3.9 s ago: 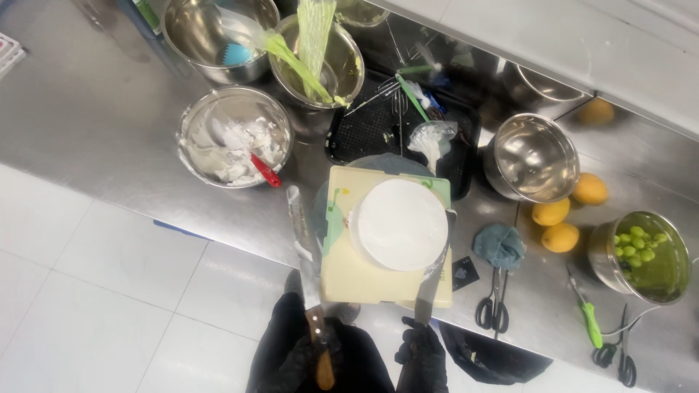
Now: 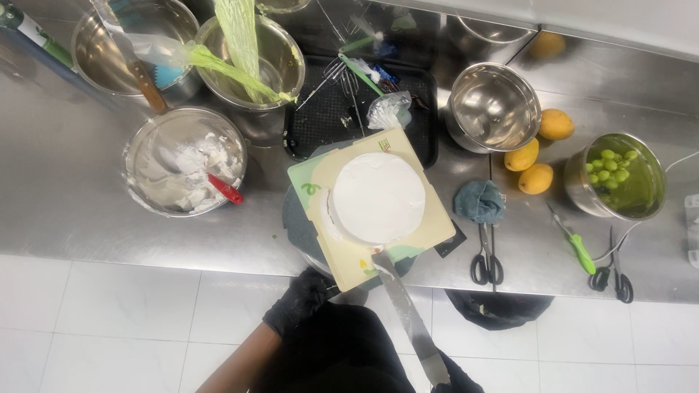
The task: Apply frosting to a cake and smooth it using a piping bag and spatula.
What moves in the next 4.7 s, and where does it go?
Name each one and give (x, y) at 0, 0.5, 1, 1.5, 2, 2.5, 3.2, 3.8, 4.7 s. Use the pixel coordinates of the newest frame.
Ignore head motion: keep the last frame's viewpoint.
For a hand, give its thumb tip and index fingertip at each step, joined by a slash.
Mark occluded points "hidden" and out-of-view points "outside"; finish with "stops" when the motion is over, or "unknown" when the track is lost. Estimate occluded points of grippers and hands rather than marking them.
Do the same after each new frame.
white frosted cake on square board: (375, 203) (374, 201) (376, 205) (377, 204) (388, 204) (387, 195) (361, 200) stops
cloth-covered cake turntable: (349, 223) (350, 221) (358, 219) (358, 217) (363, 220) (364, 220) (355, 223) (363, 216) (357, 219)
long palette knife with dark handle: hidden hidden (526, 276) (522, 236) (545, 254) (406, 314) (430, 290) (395, 334) (506, 205)
left hand: (328, 284)/(334, 261) (329, 279)/(335, 263) (318, 269)/(328, 255) (311, 267)/(320, 254) (332, 284)/(340, 267) (339, 282)/(346, 268) (324, 274)/(331, 262) (332, 284)/(340, 282) (310, 268)/(319, 258)

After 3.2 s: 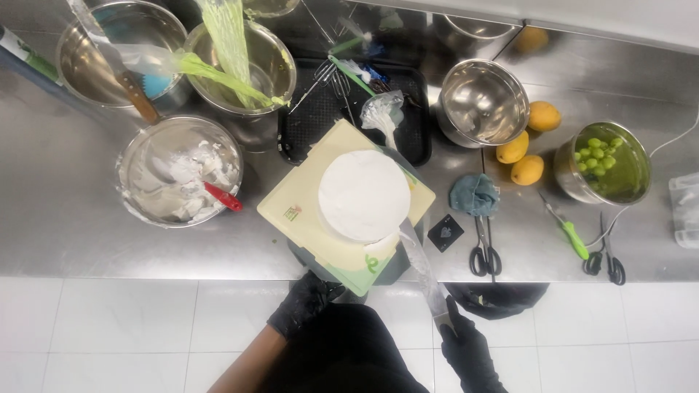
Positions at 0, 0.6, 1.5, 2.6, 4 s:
long palette knife with dark handle: (429, 286) (397, 331) (501, 199) (421, 287) (405, 309)
left hand: (323, 275)/(329, 263) (332, 285)/(339, 283) (309, 270)/(317, 259) (330, 267)/(337, 253) (342, 278)/(344, 260)
right hand: (441, 328)/(450, 298) (432, 365)/(425, 334) (504, 243)/(506, 208) (425, 326)/(429, 293) (447, 365)/(438, 330)

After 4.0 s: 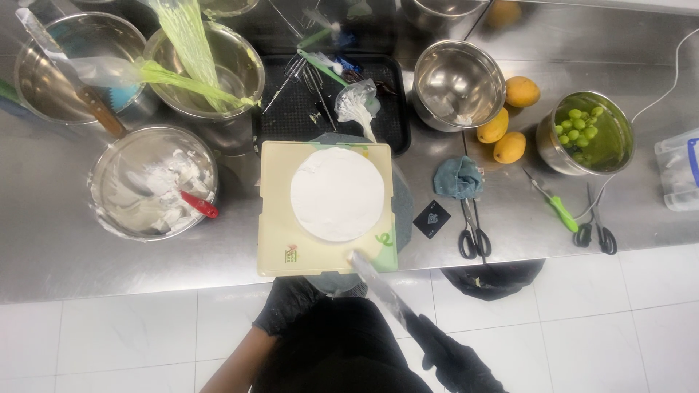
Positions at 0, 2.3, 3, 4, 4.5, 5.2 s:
white frosted cake on square board: (333, 200) (357, 194) (357, 194) (352, 196) (358, 200) (366, 194)
long palette knife with dark handle: (393, 303) (306, 251) (223, 192) (326, 207) (324, 187) (315, 166)
left hand: (325, 280)/(326, 261) (232, 269)/(249, 254) (180, 234)/(182, 225) (278, 234)/(305, 224) (280, 232)/(300, 218) (286, 237)/(300, 231)
right hand: (437, 356)/(426, 321) (372, 297)/(362, 265) (250, 194)/(247, 188) (314, 215)/(315, 186) (330, 184)/(328, 177) (311, 184)/(314, 184)

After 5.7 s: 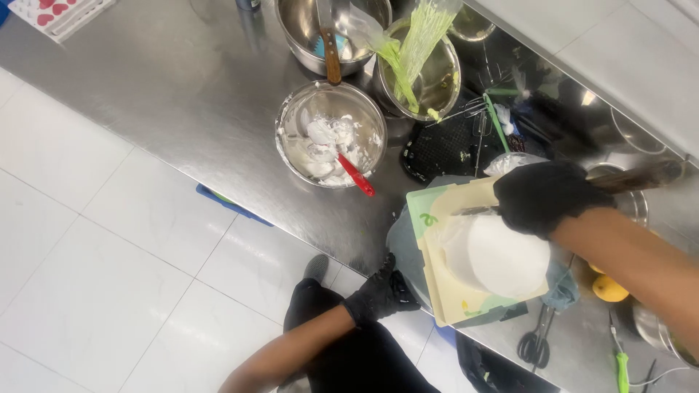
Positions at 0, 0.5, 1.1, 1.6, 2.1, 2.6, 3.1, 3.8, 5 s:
white frosted cake on square board: (495, 253) (481, 259) (474, 247) (470, 237) (482, 233) (481, 244) (473, 242) (489, 239) (472, 236)
long palette knife with dark handle: (535, 196) (527, 224) (520, 258) (517, 256) (526, 264) (530, 270) (522, 266) (531, 276) (525, 281)
left hand: (390, 254)/(418, 270) (367, 231)/(379, 245) (361, 219)/(393, 224) (356, 214)/(386, 216) (381, 234)/(404, 242) (370, 232)/(394, 237) (361, 220)/(389, 221) (370, 224)/(395, 233) (372, 235)/(395, 236)
right hand: (509, 202)/(518, 203) (514, 238)/(532, 234) (482, 268)/(478, 263) (480, 251)/(485, 241) (492, 272)/(487, 263) (491, 283)/(487, 272) (478, 282)/(471, 268) (506, 276)/(508, 266) (501, 298)/(487, 275)

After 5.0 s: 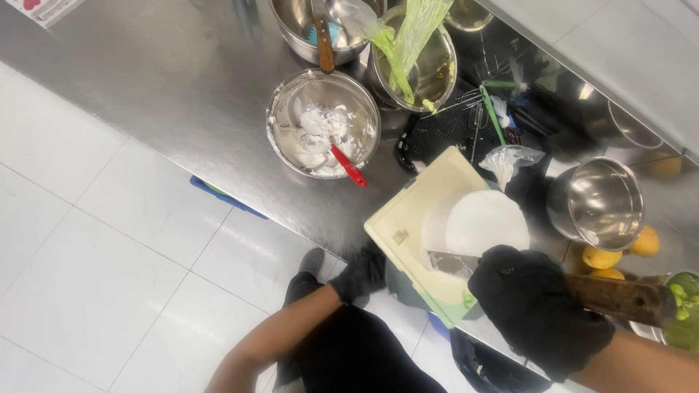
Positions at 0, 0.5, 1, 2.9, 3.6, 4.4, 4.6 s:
white frosted cake on square board: (472, 231) (491, 242) (488, 248) (468, 255) (505, 258) stops
cloth-covered cake turntable: (448, 246) (450, 249) (454, 250) (441, 251) (463, 261) stops
long palette knife with dark handle: (524, 279) (360, 193) (344, 219) hidden outside (641, 333) (600, 303)
small blue-grey cloth: hidden (551, 284) (551, 284) (551, 284) (551, 284) (565, 332) (570, 318)
left hand: (371, 230)/(394, 230) (370, 233)/(372, 222) (313, 186)/(316, 183) (371, 271)/(376, 259) (486, 358)/(488, 337) (566, 328)/(572, 323) (578, 343)/(579, 333)
right hand: (499, 297)/(485, 273) (380, 237)/(374, 206) (363, 261)/(360, 238) unknown

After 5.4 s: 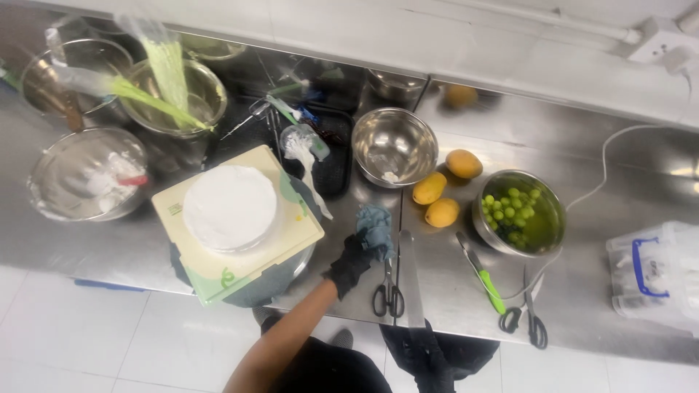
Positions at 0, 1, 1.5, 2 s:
long palette knife with dark handle: (413, 300) (369, 242) stops
palette knife with light wooden handle: (66, 83) (66, 83) (75, 72) (86, 74)
small blue-grey cloth: (375, 229) (390, 226) stops
left hand: (380, 249)/(378, 235) (175, 251)/(214, 264) (95, 122)/(96, 131) (93, 106)/(99, 111)
right hand: (417, 349)/(406, 332) (347, 292)/(348, 272) unknown

